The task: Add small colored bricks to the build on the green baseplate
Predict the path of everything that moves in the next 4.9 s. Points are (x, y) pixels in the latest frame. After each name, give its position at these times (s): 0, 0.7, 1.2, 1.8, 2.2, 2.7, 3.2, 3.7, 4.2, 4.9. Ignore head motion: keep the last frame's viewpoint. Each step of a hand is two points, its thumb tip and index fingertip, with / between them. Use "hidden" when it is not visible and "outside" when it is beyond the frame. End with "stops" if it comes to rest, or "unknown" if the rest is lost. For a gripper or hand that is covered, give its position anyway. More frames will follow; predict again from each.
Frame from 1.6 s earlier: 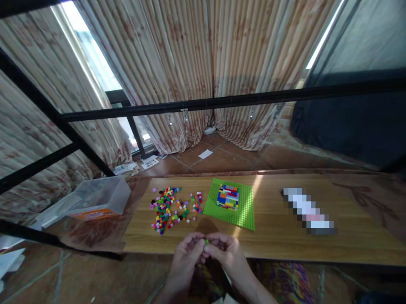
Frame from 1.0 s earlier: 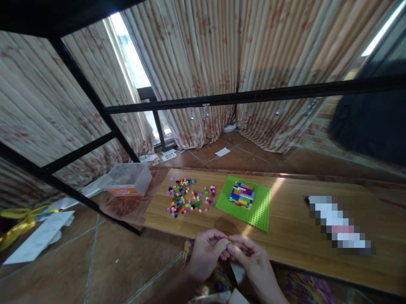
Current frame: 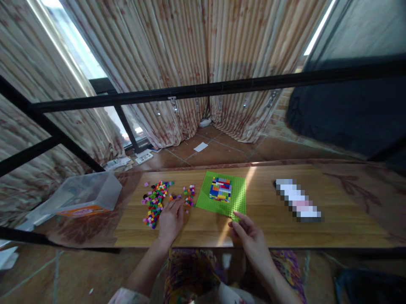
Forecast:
lime green brick: (233, 218) (237, 197) (225, 187) (225, 189) (225, 188) (225, 187) hidden hidden hidden hidden
right hand: (233, 222)/(234, 214) (234, 198)/(237, 193) (227, 188)/(225, 188) (227, 192)/(227, 189) (225, 190)/(225, 189) (226, 189)/(226, 186) (227, 192)/(225, 187) (227, 196)/(226, 188) (240, 197)/(238, 188) (230, 210)/(234, 198)

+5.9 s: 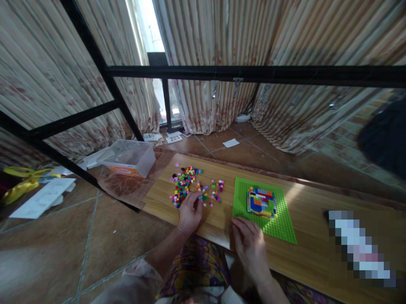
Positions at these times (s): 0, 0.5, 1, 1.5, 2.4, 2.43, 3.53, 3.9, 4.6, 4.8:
small lilac brick: hidden hidden (215, 195) (285, 210) (277, 200) stops
right hand: (236, 227)/(231, 221) (207, 187)/(204, 190) (215, 196)/(211, 196) (284, 212)/(282, 207) (280, 203)/(274, 200) (280, 203)/(274, 200) (280, 201)/(272, 207) (297, 215)/(286, 215) (230, 208)/(225, 204) (228, 196)/(222, 193)

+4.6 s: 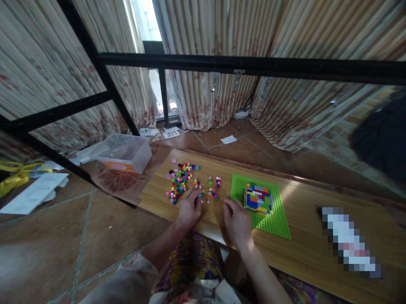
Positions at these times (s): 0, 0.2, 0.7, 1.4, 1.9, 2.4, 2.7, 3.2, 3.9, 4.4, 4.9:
small light blue brick: (200, 195) (200, 195) (200, 196) hidden hidden (207, 204) (209, 204) (208, 201) stops
small green brick: hidden hidden hidden hidden (212, 204) (214, 202) (224, 209) (270, 207) (260, 195) (260, 194) hidden
left hand: (199, 198)/(204, 193) (199, 198)/(204, 193) (199, 198)/(205, 193) (207, 203)/(212, 199) (209, 206)/(213, 206) (207, 206)/(209, 208) stops
right hand: (227, 204)/(222, 201) (225, 193)/(219, 190) (207, 183)/(207, 182) (213, 202)/(207, 191) (215, 206)/(211, 193) (219, 217)/(211, 202) (226, 212)/(218, 209) (272, 214)/(266, 207) (266, 198)/(259, 197) (266, 199)/(262, 197) (265, 193)/(272, 188)

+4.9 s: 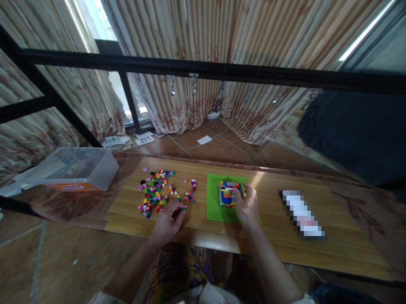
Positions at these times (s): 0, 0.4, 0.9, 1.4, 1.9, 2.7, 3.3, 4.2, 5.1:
small light blue brick: (185, 207) (185, 207) (185, 209) (189, 213) (196, 213) (209, 213) (240, 196) (237, 192) (235, 194)
left hand: (185, 212)/(186, 211) (185, 212)/(186, 211) (184, 213)/(187, 211) (187, 216)/(190, 214) (167, 209)/(172, 206) (173, 208)/(176, 203) stops
right hand: (236, 188)/(242, 183) (234, 189)/(240, 184) (227, 205)/(223, 201) (194, 217)/(189, 214) (183, 206)/(179, 200) (209, 216)/(212, 212) (242, 200)/(237, 195) (241, 193)/(245, 187) (235, 191)/(240, 184)

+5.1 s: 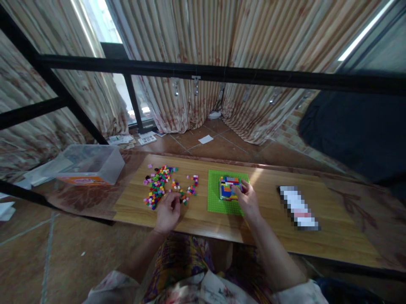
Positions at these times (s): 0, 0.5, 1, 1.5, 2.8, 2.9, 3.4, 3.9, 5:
small teal green brick: hidden hidden hidden hidden hidden (180, 193) (184, 196) (189, 199) (238, 188)
left hand: (177, 201)/(181, 198) (172, 200)/(178, 196) (167, 198)/(172, 193) (169, 197)/(173, 193) (170, 197)/(174, 194) (172, 197)/(175, 193) (177, 200)/(181, 196) stops
right hand: (233, 185)/(239, 179) (210, 206)/(207, 203) (181, 198)/(174, 198) (179, 196)/(175, 197) (180, 194)/(182, 193) (180, 195)/(179, 193) (180, 203)/(175, 202) (191, 201)/(184, 197) (241, 194)/(237, 186)

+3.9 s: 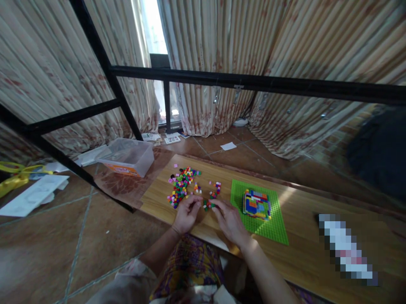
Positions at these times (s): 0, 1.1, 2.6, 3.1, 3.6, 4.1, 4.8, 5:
small teal green brick: (213, 205) (268, 205) (254, 198) (255, 198) hidden hidden hidden hidden
right hand: (214, 208)/(207, 202) (271, 212)/(266, 203) (260, 202)/(254, 198) (259, 202)/(254, 198) (264, 210)/(258, 204) (263, 213)/(254, 204) (239, 221)/(233, 215) (216, 216)/(211, 213)

